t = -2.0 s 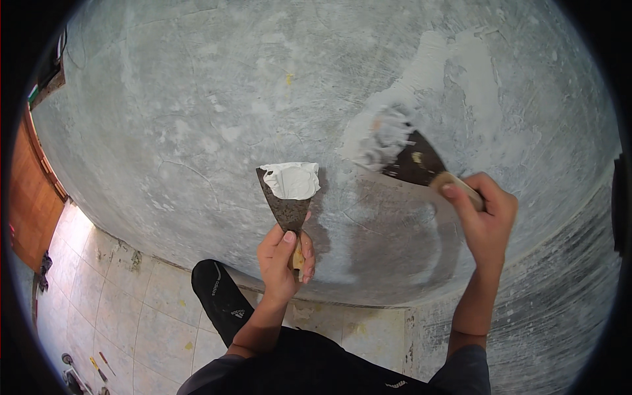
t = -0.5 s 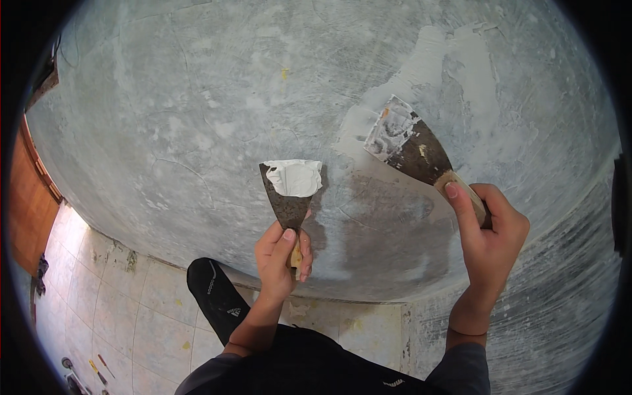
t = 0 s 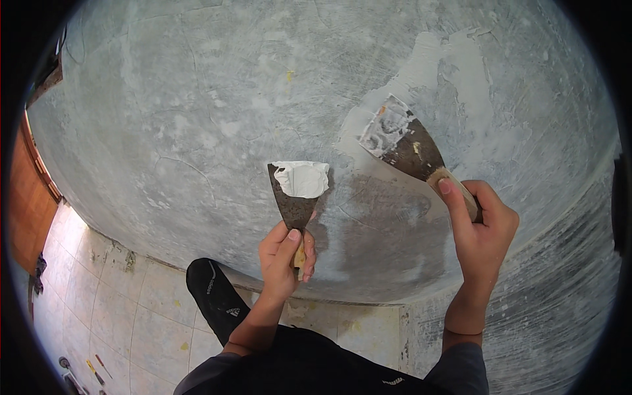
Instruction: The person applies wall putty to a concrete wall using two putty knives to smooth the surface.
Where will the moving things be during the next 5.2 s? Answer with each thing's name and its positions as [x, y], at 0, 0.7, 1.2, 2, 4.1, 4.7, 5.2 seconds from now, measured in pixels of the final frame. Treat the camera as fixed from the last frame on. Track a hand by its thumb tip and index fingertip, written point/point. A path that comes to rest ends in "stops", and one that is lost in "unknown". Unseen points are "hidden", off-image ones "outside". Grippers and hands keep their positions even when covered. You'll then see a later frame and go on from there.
narrow putty knife loaded with white putty: [297, 204] [283, 203] [289, 204] [271, 203] [286, 206] [290, 208] [296, 210]
wide putty knife with smeared blade and wooden handle: [411, 150] [389, 158] [411, 161] [401, 179] [420, 181] [429, 160] [411, 168]
left hand: [293, 229]/[310, 212] [281, 229]/[298, 211] [287, 229]/[304, 211] [270, 229]/[288, 209] [283, 231]/[301, 213] [286, 233]/[304, 216] [292, 236]/[310, 218]
right hand: [448, 183]/[458, 194] [440, 194]/[425, 164] [457, 197]/[446, 172] [435, 209]/[434, 185] [454, 204]/[457, 197] [456, 190]/[455, 187] [438, 204]/[438, 204]

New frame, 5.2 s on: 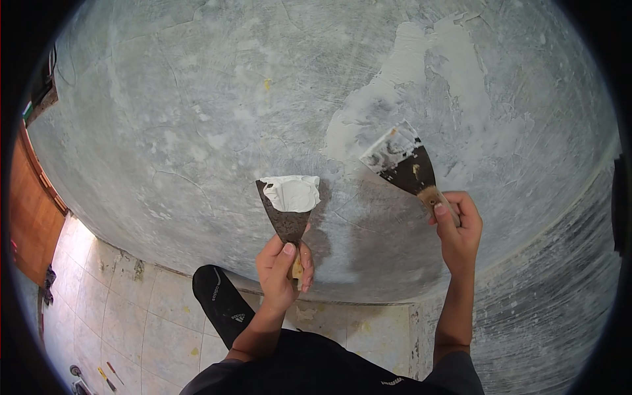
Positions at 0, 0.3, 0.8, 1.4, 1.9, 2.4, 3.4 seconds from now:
narrow putty knife loaded with white putty: [289, 217] [300, 214] [274, 205] [275, 206] hidden hidden [285, 214]
wide putty knife with smeared blade and wooden handle: [407, 168] [395, 215] [386, 178] [405, 150] [378, 142] [390, 132] [400, 119]
left hand: [287, 243]/[305, 224] [296, 241]/[312, 223] [272, 231]/[289, 213] [273, 231]/[289, 211] unknown
right hand: [437, 204]/[437, 204] [432, 233]/[432, 230] [427, 211]/[431, 208] [447, 188]/[451, 185] [425, 183]/[434, 180] [433, 173]/[437, 173] [444, 173]/[442, 174]

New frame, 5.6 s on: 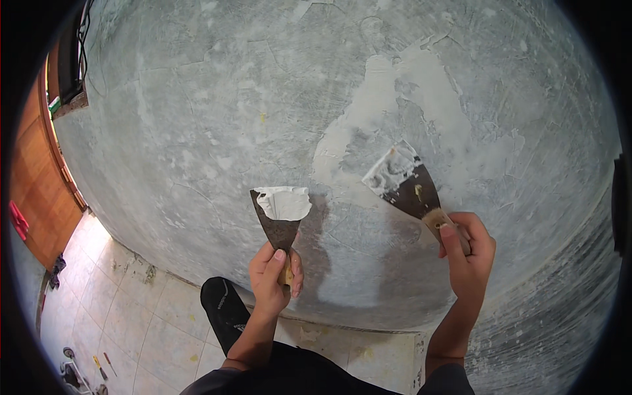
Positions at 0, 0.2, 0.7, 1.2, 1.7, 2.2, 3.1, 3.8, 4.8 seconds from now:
narrow putty knife loaded with white putty: [281, 225] [284, 226] [282, 221] [275, 224] [266, 225] [258, 227] [244, 228] hidden [252, 241]
wide putty knife with smeared blade and wooden handle: [410, 190] [404, 174] [386, 164] [385, 175] [376, 202] [391, 204] [376, 243] [371, 218] [368, 247]
left hand: [278, 251]/[295, 234] [280, 250]/[297, 233] [280, 245]/[297, 229] [273, 247]/[289, 231] [264, 248]/[281, 232] [255, 250]/[271, 232] [241, 254]/[259, 236] unknown
right hand: [448, 230]/[449, 222] [437, 214]/[441, 193] [431, 211]/[431, 186] [431, 217]/[432, 192] [418, 241]/[422, 215] [419, 229]/[419, 207] [405, 275]/[406, 251] [414, 241]/[403, 233] [384, 273]/[388, 269]

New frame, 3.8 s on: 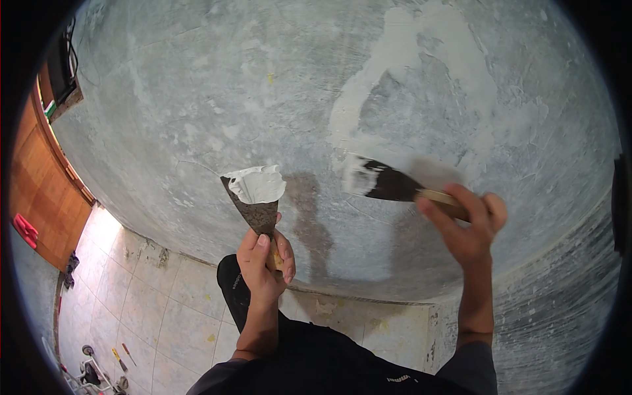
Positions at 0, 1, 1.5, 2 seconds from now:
narrow putty knife loaded with white putty: hidden [263, 213] [275, 213] [282, 212]
wide putty knife with smeared blade and wooden handle: [390, 184] [386, 215] [413, 161] [416, 159]
right hand: [436, 208]/[426, 199] [403, 243]/[408, 239] [438, 206]/[440, 196] [435, 210]/[439, 203]

